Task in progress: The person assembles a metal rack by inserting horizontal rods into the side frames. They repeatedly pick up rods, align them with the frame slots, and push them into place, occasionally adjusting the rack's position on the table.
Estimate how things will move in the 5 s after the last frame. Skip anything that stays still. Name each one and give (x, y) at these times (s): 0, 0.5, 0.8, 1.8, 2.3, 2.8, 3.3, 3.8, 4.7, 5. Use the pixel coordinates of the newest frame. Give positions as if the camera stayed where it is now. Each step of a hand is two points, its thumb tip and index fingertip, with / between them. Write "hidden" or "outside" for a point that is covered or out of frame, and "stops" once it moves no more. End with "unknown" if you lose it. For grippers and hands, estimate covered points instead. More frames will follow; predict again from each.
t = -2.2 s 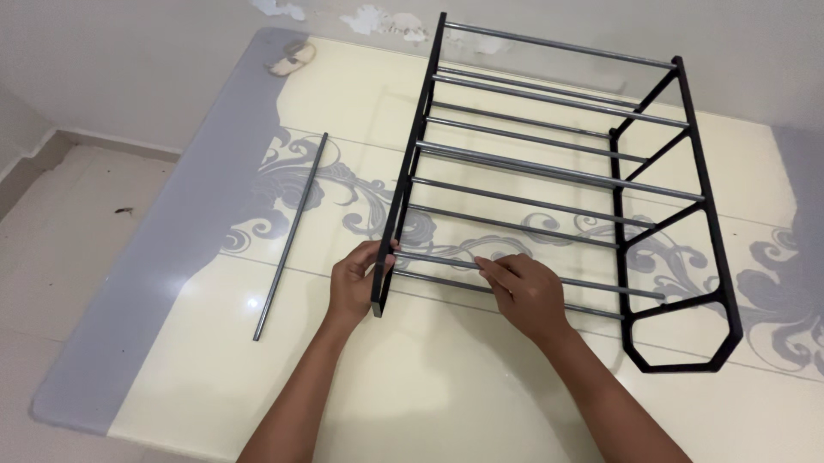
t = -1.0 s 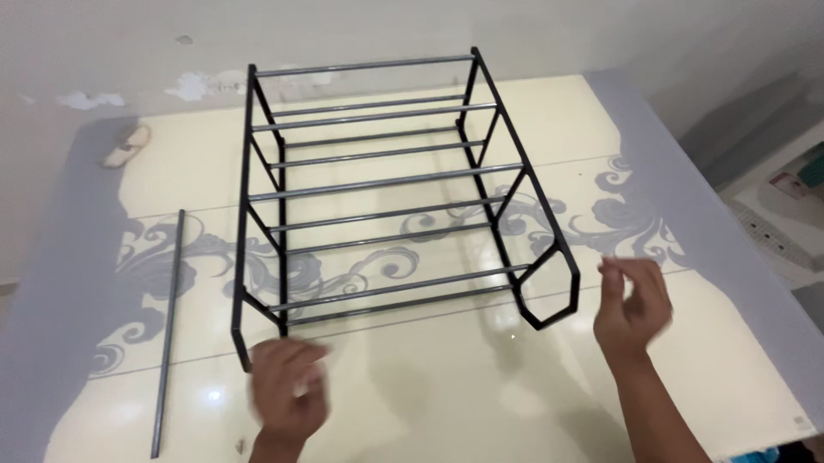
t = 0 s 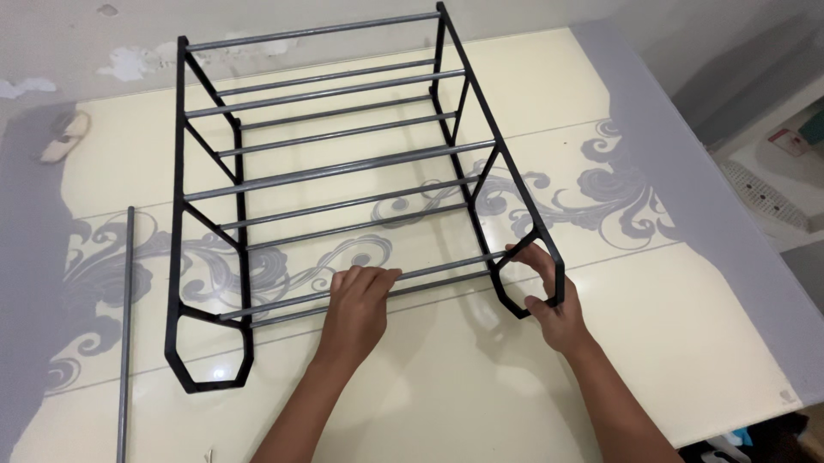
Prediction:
black-framed metal shoe rack: (348, 190) (349, 189) (348, 191) (343, 191) (347, 194) (329, 198) stops
gray metal rod: (126, 336) (126, 336) (126, 336) (126, 336) (126, 336) (126, 336) (123, 333) (242, 357) (378, 300) (380, 298)
left hand: (381, 290)/(396, 272) (381, 291)/(397, 276) (380, 290)/(396, 275) (390, 302)/(385, 276) (113, 376)/(168, 311) (179, 356)/(179, 322) (110, 387)/(110, 369) (179, 400)/(171, 383) (170, 341)/(155, 297) (169, 341)/(154, 298)
right hand: (521, 298)/(524, 243) (524, 297)/(523, 242) (525, 299)/(524, 243) (506, 296)/(521, 245) (519, 310)/(519, 245) (550, 329)/(532, 242) (541, 316)/(573, 304) (363, 328)/(353, 317) (407, 312)/(406, 300) (407, 311)/(408, 299)

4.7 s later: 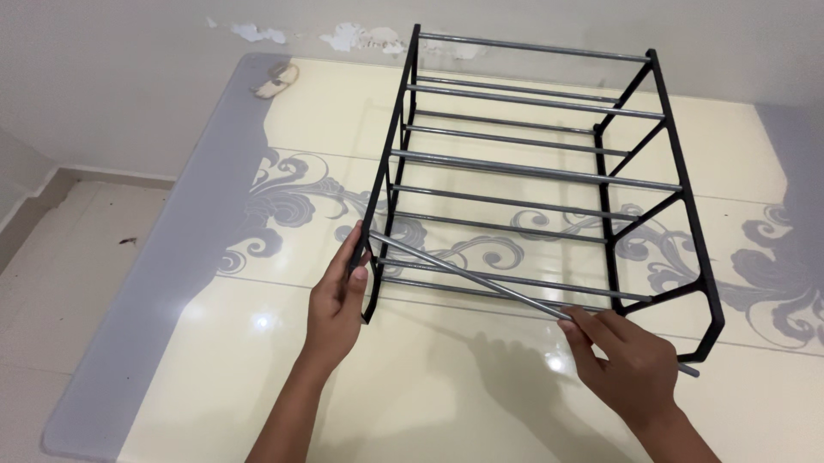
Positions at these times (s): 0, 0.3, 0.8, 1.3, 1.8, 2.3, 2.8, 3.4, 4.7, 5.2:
black-framed metal shoe rack: (523, 190) (523, 190) (528, 194) (530, 195) (547, 203) (542, 201) (544, 199) (546, 198) (531, 201) (533, 201)
gray metal rod: (528, 301) (530, 300) (548, 275) (540, 264) (568, 273) (559, 275) (564, 271) (569, 272) (592, 281) (592, 281)
left hand: (363, 268)/(357, 229) (363, 267)/(357, 230) (371, 269)/(364, 232) (368, 269)/(360, 232) (458, 284)/(464, 250) (442, 278)/(473, 253) (444, 274)/(475, 250) (443, 275)/(475, 249) (351, 246)/(354, 225) (341, 264)/(364, 239)
right hand: (565, 320)/(568, 309) (565, 318)/(571, 309) (584, 285)/(589, 278) (581, 275)/(582, 258) (704, 324)/(751, 302) (734, 325)/(738, 305) (729, 325)/(731, 304) (727, 324)/(730, 304) (745, 341)/(733, 292) (743, 342)/(707, 296)

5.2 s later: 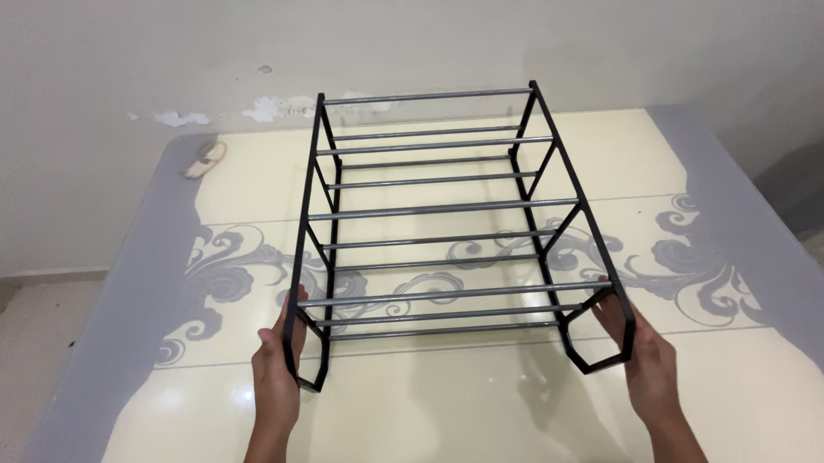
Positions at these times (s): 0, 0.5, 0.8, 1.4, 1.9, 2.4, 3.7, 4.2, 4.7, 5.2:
black-framed metal shoe rack: (442, 231) (440, 231) (438, 253) (436, 242) (442, 244) (431, 255) (422, 134) (424, 100) stops
left hand: (262, 330)/(292, 298) (286, 351)/(315, 330) (279, 348)/(310, 363) (295, 258)/(311, 240) (329, 289)/(323, 267) (228, 315)/(270, 292) (344, 259)/(305, 231) (356, 252)/(327, 220) (360, 282)/(345, 258) (368, 297)/(353, 265)
right hand: (647, 326)/(616, 288) (626, 332)/(578, 320) (631, 324)/(591, 336) (622, 231)/(575, 215) (557, 270)/(548, 254) (622, 302)/(604, 269) (514, 239)/(553, 202) (491, 238)/(508, 204) (494, 274)/(504, 243) (482, 292)/(495, 255)

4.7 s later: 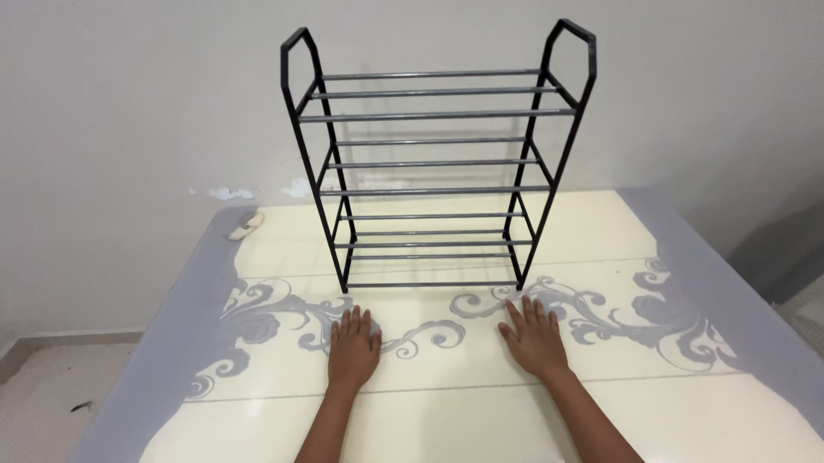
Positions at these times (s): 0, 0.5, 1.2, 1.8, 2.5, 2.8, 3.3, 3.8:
black-framed metal shoe rack: (435, 180) (435, 180) (435, 187) (448, 222) (445, 263) (442, 284) (427, 284) (439, 285)
gray metal rod: (435, 93) (435, 93) (435, 93) (435, 93) (452, 329) (455, 356) (452, 364) (452, 364)
gray metal rod: (436, 116) (436, 116) (436, 116) (436, 116) (436, 116) (436, 116) (436, 116) (357, 295)
left hand: (378, 331)/(365, 310) (386, 342)/(374, 311) (415, 226)/(409, 196) (419, 308)/(440, 280) (429, 374)/(446, 344) (389, 351)/(398, 317) (333, 367)/(305, 335) (331, 377)/(320, 346)
right hand: (500, 325)/(508, 298) (490, 338)/(500, 306) (451, 224)/(452, 198) (466, 289)/(459, 277) (468, 335)/(459, 326) (464, 365)/(459, 352) (434, 350)/(428, 340) (335, 358)/(340, 343)

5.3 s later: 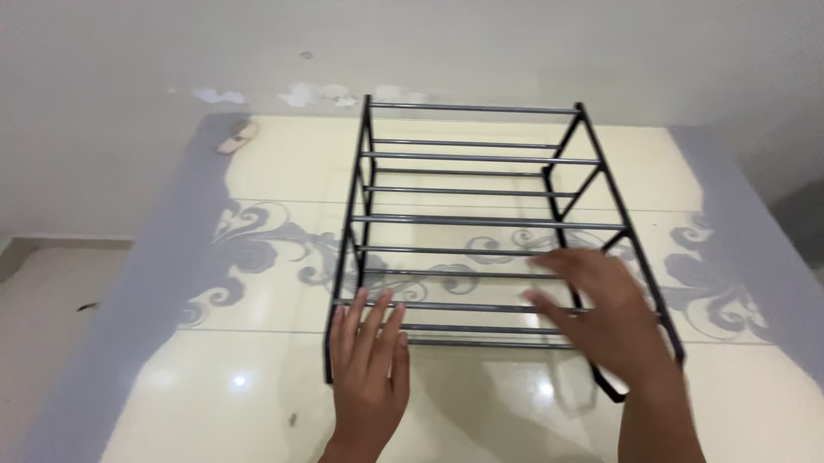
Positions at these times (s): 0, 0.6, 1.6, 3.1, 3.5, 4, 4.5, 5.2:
gray metal rod: (496, 309) (506, 317) (447, 326) (219, 275) stops
left hand: (400, 335)/(398, 303) (584, 344)/(602, 320) (545, 327)/(547, 306) (219, 279)/(213, 277) (219, 282)/(213, 279) (225, 290)/(206, 278) (335, 334)/(336, 311) (348, 348)/(353, 335)
right hand: (529, 297)/(537, 261) (639, 278)/(649, 257) (638, 279)/(643, 254) (551, 314)/(548, 294) (499, 328)/(494, 311) (476, 335)/(469, 319) (430, 343)/(427, 325) (358, 342)/(368, 335)

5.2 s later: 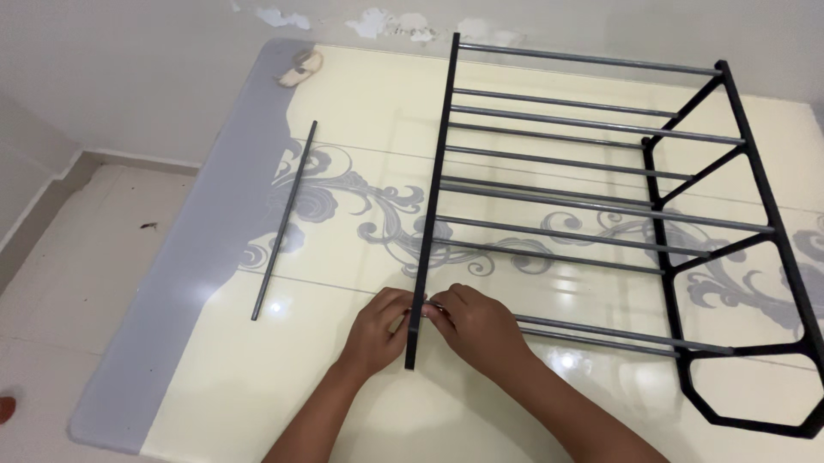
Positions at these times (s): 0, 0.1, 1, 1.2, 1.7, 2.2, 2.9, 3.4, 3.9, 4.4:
left hand: (411, 313)/(418, 301) (411, 313)/(420, 302) (412, 316)/(420, 303) (413, 316)/(421, 302) (400, 300)/(409, 286) (433, 385)/(444, 379) (576, 339)/(596, 323) (587, 328)/(586, 324) (584, 332)/(581, 318) (573, 318)/(572, 311)
right hand: (426, 310)/(436, 304) (426, 311)/(437, 305) (422, 313)/(449, 311) (424, 315)/(447, 311) (477, 304)/(492, 278) outside (795, 290)/(810, 257) stops

